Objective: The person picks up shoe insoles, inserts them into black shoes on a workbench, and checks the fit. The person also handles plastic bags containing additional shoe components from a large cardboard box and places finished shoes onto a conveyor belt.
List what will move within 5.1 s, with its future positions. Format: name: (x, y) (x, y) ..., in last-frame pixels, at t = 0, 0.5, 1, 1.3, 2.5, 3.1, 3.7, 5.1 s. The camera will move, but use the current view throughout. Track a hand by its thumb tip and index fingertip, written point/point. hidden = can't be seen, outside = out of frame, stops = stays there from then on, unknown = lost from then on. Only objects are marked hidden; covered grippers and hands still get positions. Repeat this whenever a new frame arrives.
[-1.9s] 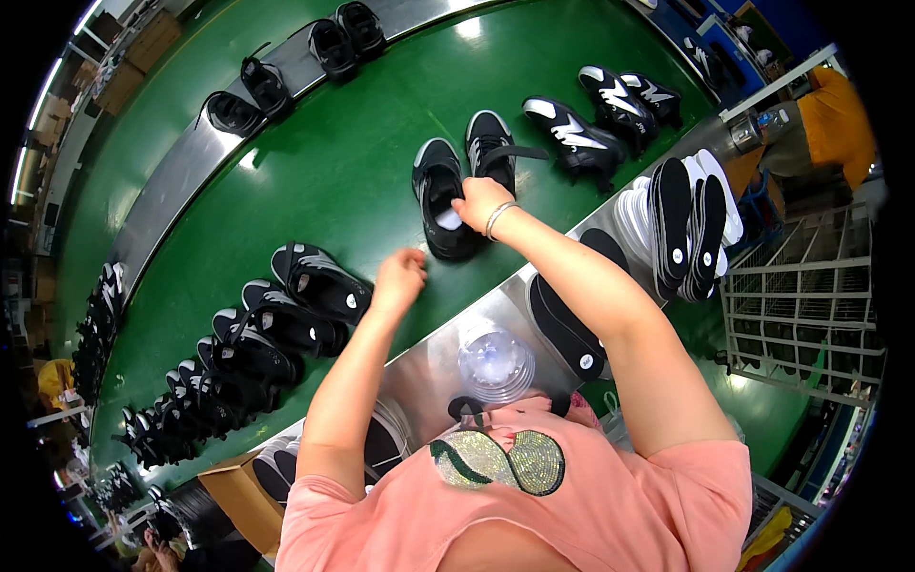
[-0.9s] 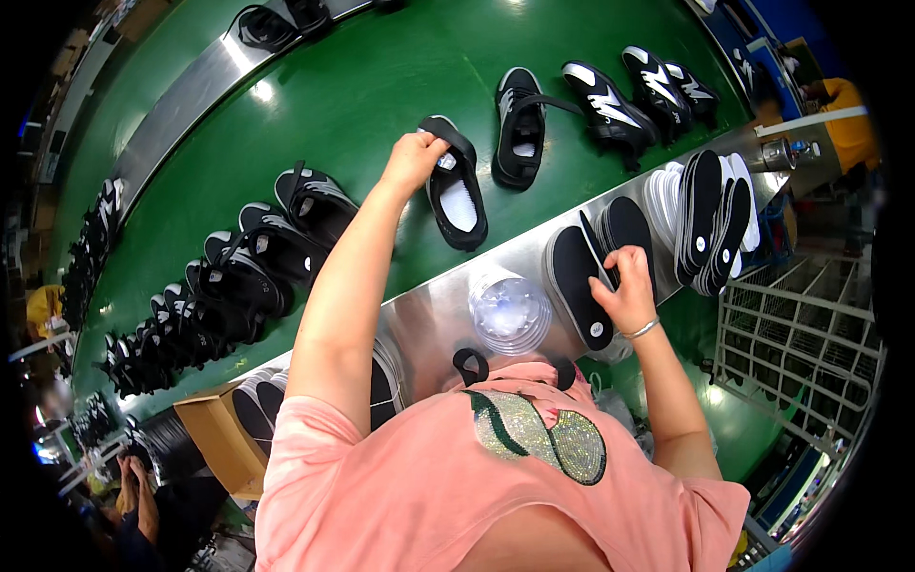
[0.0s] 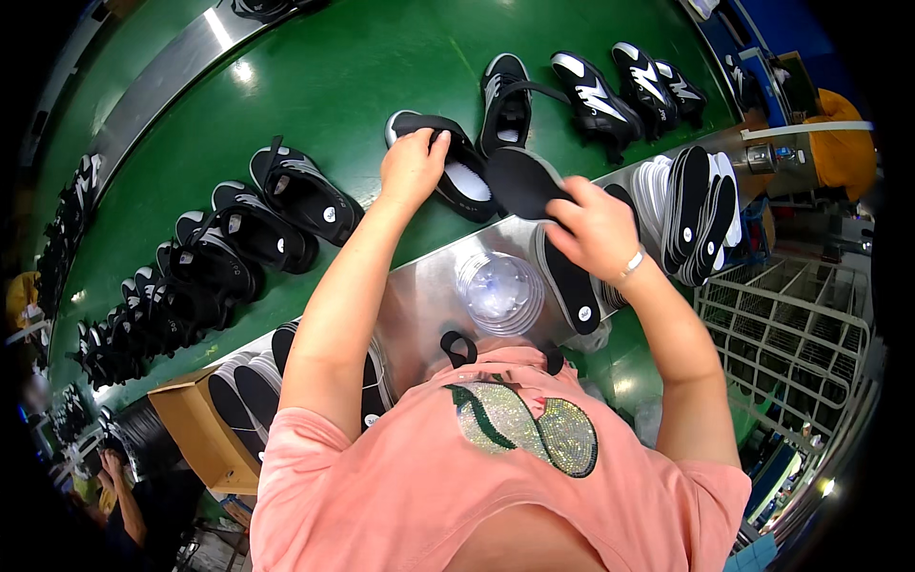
black sneaker with grey toe and strap: (443, 164) (432, 157) (438, 167) (435, 168) (439, 173) (437, 175) (383, 166) (383, 166)
black sneaker with grey toe and strap: (505, 103) (505, 103) (505, 103) (505, 103) (505, 103) (505, 103) (505, 103) (478, 147)
black insole with round sticker: (543, 193) (457, 174) (456, 172) (445, 173) (392, 178) stops
black insole with round sticker: (620, 207) (620, 207) (620, 207) (620, 207) (620, 207) (620, 207) (620, 207) (508, 175)
left hand: (445, 136)/(434, 142) (427, 141)/(426, 139) (423, 146)/(426, 140) (423, 143)/(425, 142) (421, 140)/(420, 146) (429, 139)/(437, 146) (429, 107)/(432, 62) (475, 123)/(467, 119)
right hand: (558, 229)/(557, 215) (469, 200)/(474, 187) (468, 195)/(467, 193) (464, 200)/(468, 194) (447, 170)/(449, 182) (443, 156)/(445, 162) (545, 291)/(539, 284) (503, 180)/(503, 166)

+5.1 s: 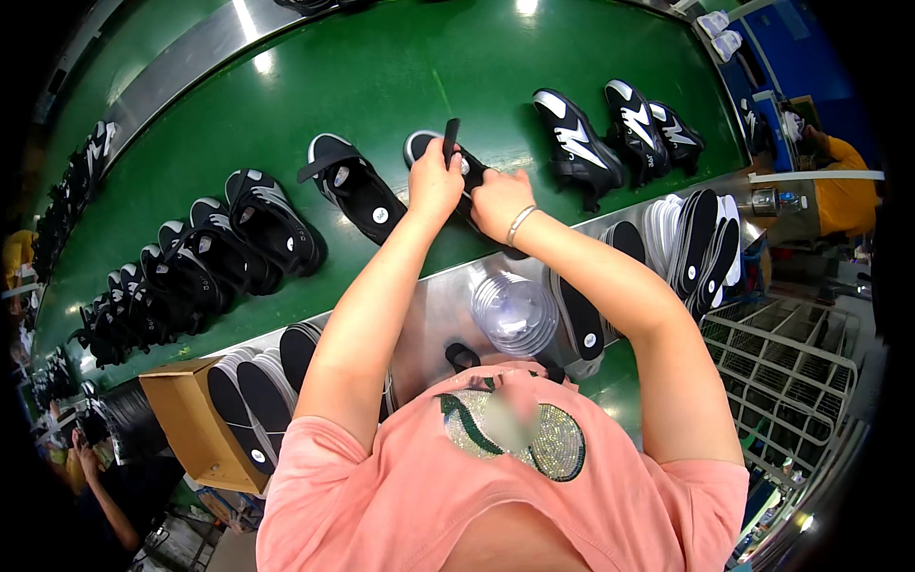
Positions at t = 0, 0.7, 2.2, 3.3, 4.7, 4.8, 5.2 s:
black sneaker with grey toe and strap: (460, 179) (458, 186) (473, 187) (367, 187) stops
black sneaker with grey toe and strap: (578, 144) (578, 144) (578, 144) (535, 144) (513, 166) (507, 167) (505, 174)
black sneaker with grey toe and strap: (636, 129) (636, 129) (636, 129) (628, 121) (581, 149) stops
black insole with round sticker: (486, 212) (474, 193) (379, 199) stops
black insole with round sticker: (579, 312) (579, 312) (579, 312) (579, 312) (546, 188) (541, 187) (536, 187)
left hand: (458, 155)/(451, 149) (452, 160)/(445, 155) (486, 192)/(493, 168) (538, 173)/(509, 141) (511, 143)/(497, 148) (506, 140)/(491, 148) (499, 142)/(486, 149)
right hand: (482, 215)/(484, 200) (486, 209)/(484, 205) (576, 299)/(564, 292) (627, 167)/(646, 133) (521, 200)/(519, 194) (515, 202)/(514, 195) (530, 217)/(528, 210)

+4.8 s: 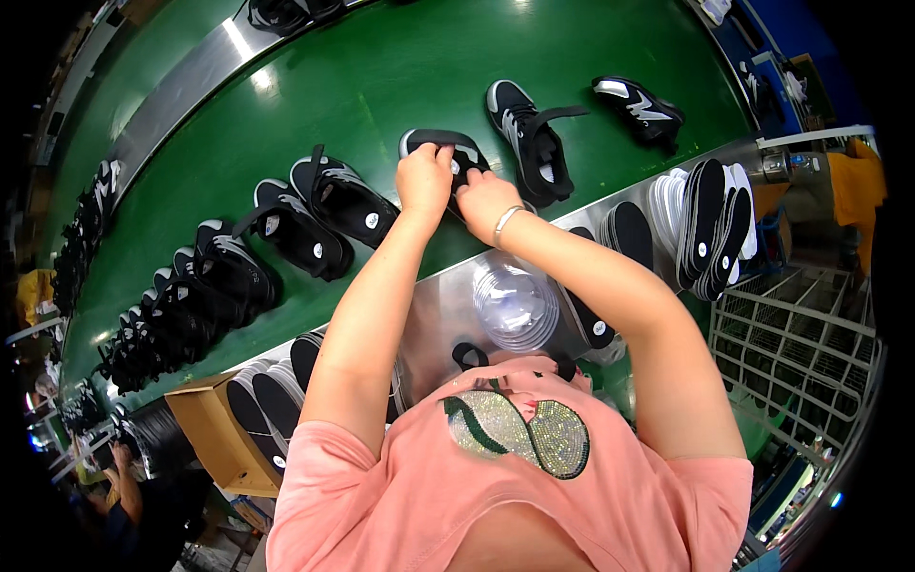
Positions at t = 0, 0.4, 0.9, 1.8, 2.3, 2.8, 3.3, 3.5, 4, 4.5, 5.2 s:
black sneaker with grey toe and strap: (450, 174) (444, 184) (436, 191) (426, 200) (388, 193) stops
black sneaker with grey toe and strap: (530, 142) (530, 142) (530, 142) (530, 142) (530, 142) (502, 157) (474, 178) (467, 170) (462, 170) (455, 171) (461, 177)
black insole with round sticker: (472, 196) (458, 201) (446, 200) (425, 220) (425, 220) hidden hidden hidden hidden hidden hidden
black insole with round sticker: (632, 236) (632, 236) (632, 236) (632, 236) (632, 236) (633, 245) (544, 230) (497, 210) (486, 182) (474, 177) (483, 191)
left hand: (451, 145)/(440, 155) (445, 147)/(436, 156) (429, 164)/(431, 164) (426, 165)/(423, 166) (376, 162)/(362, 132) (501, 163)/(488, 128) (479, 156)/(467, 149) (467, 150)/(459, 154) (459, 144)/(452, 150) (451, 149)/(445, 152) (449, 151)/(445, 152)
right hand: (472, 208)/(472, 200) (486, 223)/(485, 215) (468, 221)/(469, 213) (434, 187)/(438, 194) (533, 305)/(531, 302) (619, 257)/(641, 246) (527, 214)/(535, 222) (482, 205)/(487, 196) (507, 198)/(505, 195) (483, 195)/(481, 192) (466, 194)/(468, 197)

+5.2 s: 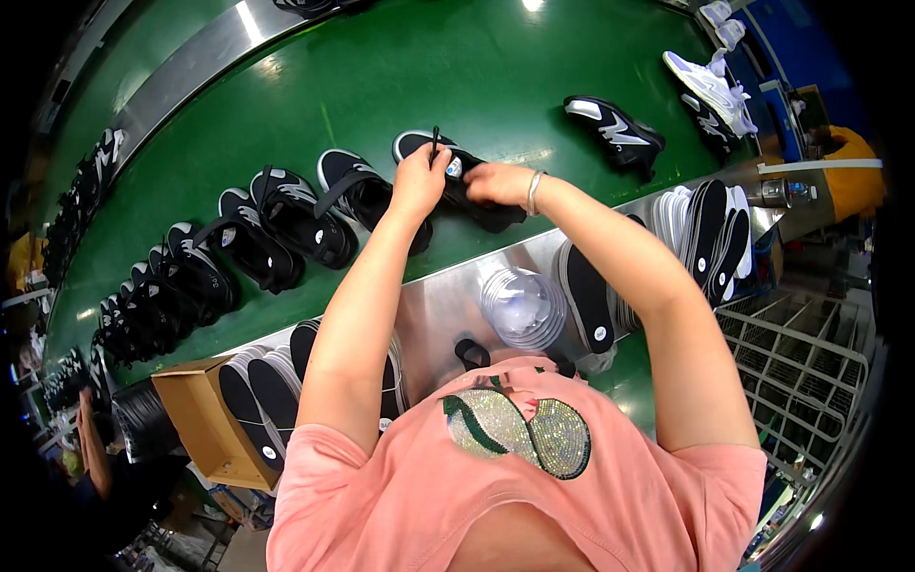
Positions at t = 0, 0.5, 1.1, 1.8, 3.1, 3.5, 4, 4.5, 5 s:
black sneaker with grey toe and strap: (457, 179) (457, 180) (361, 198) stops
black sneaker with grey toe and strap: outside outside outside outside (458, 134) (463, 158) (459, 180) (461, 186) (402, 163)
black sneaker with grey toe and strap: outside outside outside outside (502, 131) (495, 136) stops
black sneaker with grey toe and strap: outside outside outside outside (555, 126) (541, 131) stops
black sneaker with grey toe and strap: outside outside outside outside (591, 114) (583, 124) stops
black insole with round sticker: (588, 297) (588, 297) (588, 297) (588, 297) (588, 297) (598, 267) (546, 205) (625, 198) (634, 277)
black insole with round sticker: (632, 243) (632, 243) (632, 243) (632, 243) (632, 243) (632, 243) (632, 243) (632, 243) (654, 242)
left hand: (447, 151)/(443, 151) (463, 156)/(445, 143) (362, 201)/(358, 167) outside (526, 189)/(512, 169) (477, 171)/(452, 138) (451, 151)/(455, 145) (469, 164)/(465, 153) (477, 150)/(466, 124)
right hand: (461, 197)/(463, 200) (507, 208)/(511, 211) (607, 205)/(596, 185) (638, 56)/(633, 40) (595, 176)/(601, 145) (586, 291)/(609, 272) (550, 224)/(548, 219) (621, 211)/(628, 201) (643, 257)/(659, 246)

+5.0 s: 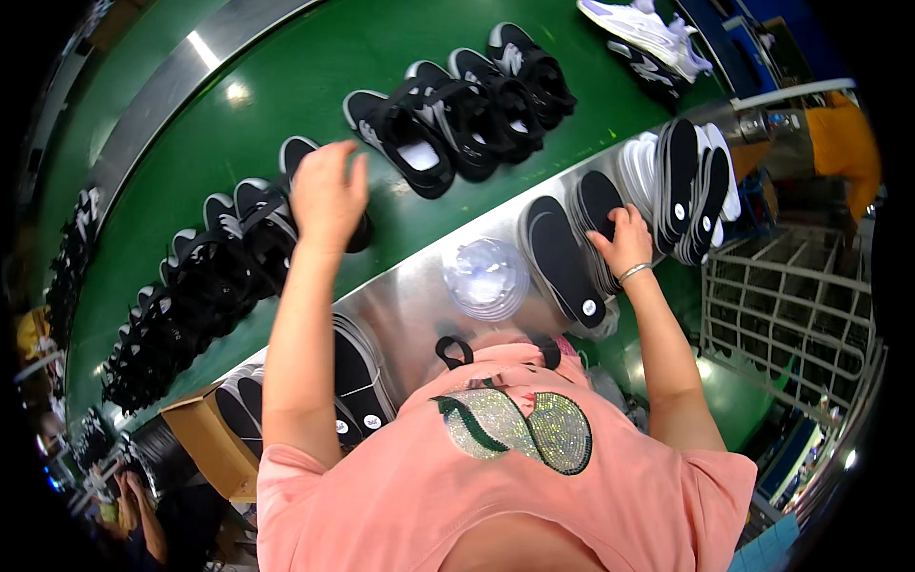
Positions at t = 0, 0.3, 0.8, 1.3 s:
black sneaker with grey toe and strap: (400, 142) (397, 147) (391, 170) (391, 171)
black insole with round sticker: (605, 214) (607, 206) (428, 199) (411, 181)
left hand: (364, 165)/(347, 141) (399, 128)/(377, 107) (379, 149)/(371, 151) (381, 149)/(373, 153)
right hand: (598, 231)/(616, 216) (601, 224)/(620, 206) (416, 193)/(420, 184) (431, 196)/(427, 192)

